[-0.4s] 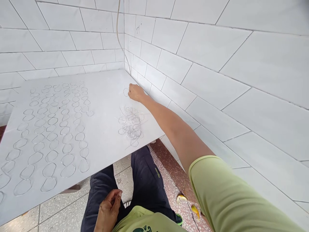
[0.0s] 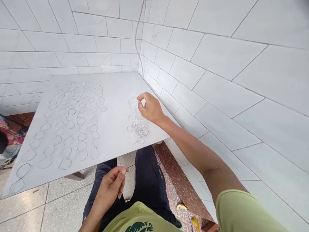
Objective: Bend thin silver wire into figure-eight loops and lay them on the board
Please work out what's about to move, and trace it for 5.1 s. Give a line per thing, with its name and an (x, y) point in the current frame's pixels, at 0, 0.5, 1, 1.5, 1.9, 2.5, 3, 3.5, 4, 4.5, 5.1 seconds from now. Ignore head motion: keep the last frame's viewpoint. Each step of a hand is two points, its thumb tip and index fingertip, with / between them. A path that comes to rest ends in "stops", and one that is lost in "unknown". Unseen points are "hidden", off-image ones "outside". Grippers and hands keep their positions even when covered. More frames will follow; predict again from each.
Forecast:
figure-eight silver wire: (134, 102) (118, 150) (119, 153) (122, 165) (120, 165) (118, 166) (121, 163) (122, 157) (119, 160) (114, 156) (114, 157)
left hand: (126, 170)/(128, 172) (119, 155)/(118, 161) (123, 166)/(123, 161) (126, 168)/(126, 169) (118, 160)/(128, 171) (118, 170)/(119, 181) (119, 169)/(120, 179) (119, 171)/(121, 183) (121, 171)/(124, 180) (111, 165)/(116, 172) (112, 164)/(116, 172)
right hand: (141, 102)/(139, 102) (120, 155)/(124, 156) (125, 153)/(117, 151) (119, 161)/(119, 161) (119, 164)/(122, 164) (119, 166)/(122, 161) (120, 157)/(126, 154) (129, 144)/(134, 145) (126, 156)/(117, 149) (123, 154)/(121, 156) (120, 156)/(125, 160)

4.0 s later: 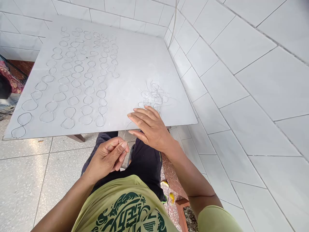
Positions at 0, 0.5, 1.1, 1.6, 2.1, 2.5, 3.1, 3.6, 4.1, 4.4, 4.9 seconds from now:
figure-eight silver wire: (126, 132) (119, 126) (120, 127) (120, 128) (120, 126) (120, 127) (120, 126) (125, 135) (126, 140) (125, 140) (124, 136)
left hand: (126, 143)/(127, 152) (117, 135)/(120, 143) (117, 134)/(119, 142) (116, 134)/(119, 142) (115, 134)/(117, 143) (116, 138)/(119, 143) (118, 137)/(121, 143) (119, 140)/(119, 150) (122, 137)/(124, 145) (122, 137)/(124, 144) (121, 135)/(124, 140)
right hand: (134, 130)/(126, 120) (129, 127)/(126, 128) (126, 128)/(130, 133) (128, 130)/(126, 132) (134, 124)/(129, 120) (128, 128)/(124, 130) (127, 130)/(129, 138) (137, 146)/(129, 147) (131, 145)/(131, 146) (129, 143)/(131, 146) (127, 139)/(129, 144)

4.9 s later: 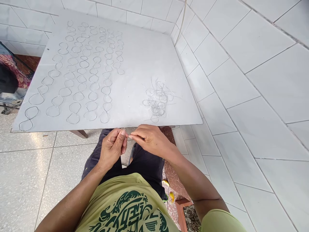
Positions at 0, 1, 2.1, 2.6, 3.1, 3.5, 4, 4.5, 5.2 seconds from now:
figure-eight silver wire: (128, 133) (127, 124) (125, 130) (128, 135) (128, 137) (128, 136) (128, 133) (128, 132) (130, 135)
left hand: (126, 132)/(128, 138) (122, 136)/(112, 122) (126, 140)/(129, 139) (126, 145)/(126, 150) (127, 145)/(127, 151) (127, 142)/(126, 151) (129, 141)/(129, 147) (125, 144)/(125, 136) (128, 148)/(130, 140)
right hand: (131, 136)/(133, 141) (135, 133)/(135, 136) (130, 135)/(128, 137) (143, 139)/(133, 134) (139, 141)/(139, 142) (137, 136)/(141, 140) (138, 133)/(142, 136) (139, 134)/(141, 135) (141, 136)/(139, 135)

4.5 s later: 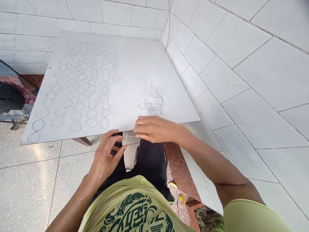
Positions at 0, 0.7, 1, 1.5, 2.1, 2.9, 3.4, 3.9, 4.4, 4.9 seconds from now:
figure-eight silver wire: (127, 135) (129, 138) (129, 137) (129, 134) (124, 121) (115, 90) stops
left hand: (125, 147)/(124, 139) (128, 150)/(129, 143) (130, 146)/(126, 135) (133, 138)/(133, 140) (119, 131)/(127, 134) (123, 149)/(126, 156) (124, 151)/(126, 157) (120, 156)/(123, 159) stops
right hand: (137, 136)/(139, 136) (139, 137)/(137, 137) (139, 139)/(136, 138) (133, 128)/(133, 130) (128, 115)/(131, 119) (117, 83)/(120, 84) (128, 84)/(113, 81) (123, 86)/(112, 79) (119, 87)/(118, 84) (118, 96)/(113, 92)

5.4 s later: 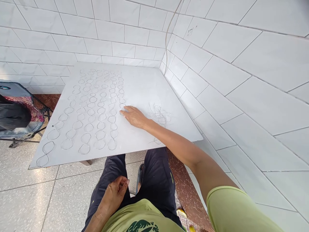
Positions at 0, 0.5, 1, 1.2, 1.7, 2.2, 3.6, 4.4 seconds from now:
figure-eight silver wire: hidden (160, 109) (165, 112) (168, 110) (168, 114) (165, 113) (169, 115) (151, 129)
left hand: (128, 181)/(129, 184) (128, 182)/(129, 183) (129, 182)/(129, 183) (130, 182)/(130, 184) (135, 181)/(135, 179) (163, 125)/(154, 121) (163, 125)/(163, 120) (146, 124)/(156, 140)
right hand: (126, 116)/(120, 112) (162, 106)/(160, 105) (166, 109)/(169, 109) (170, 105)/(174, 107) (172, 109)/(176, 110) (170, 108)/(172, 109) (175, 111)/(175, 112) (153, 123)/(153, 126)

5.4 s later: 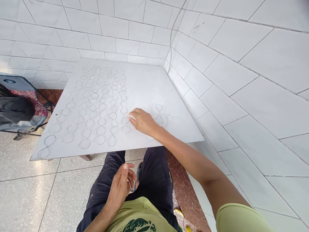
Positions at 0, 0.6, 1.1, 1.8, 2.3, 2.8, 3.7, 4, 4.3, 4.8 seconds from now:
thin silver wire piece: (159, 109) (159, 109) (159, 109) (159, 109) (162, 103) (170, 99) (145, 151) (144, 154) (142, 150) (142, 165)
left hand: (128, 165)/(135, 168) (128, 167)/(134, 168) (127, 167)/(132, 170) (134, 173)/(132, 179) (132, 174)/(131, 178) (136, 173)/(134, 173) (146, 153)/(143, 152) (142, 150)/(143, 154) (139, 149)/(141, 154) (142, 164)/(142, 171)
right hand: (129, 119)/(127, 118) (126, 128)/(121, 121) (137, 119)/(132, 114) (171, 114)/(168, 114) (168, 105)/(164, 104) (170, 97)/(170, 98) (148, 152)/(147, 151) (151, 149)/(145, 151) (152, 152)/(143, 147) (154, 151)/(150, 162)

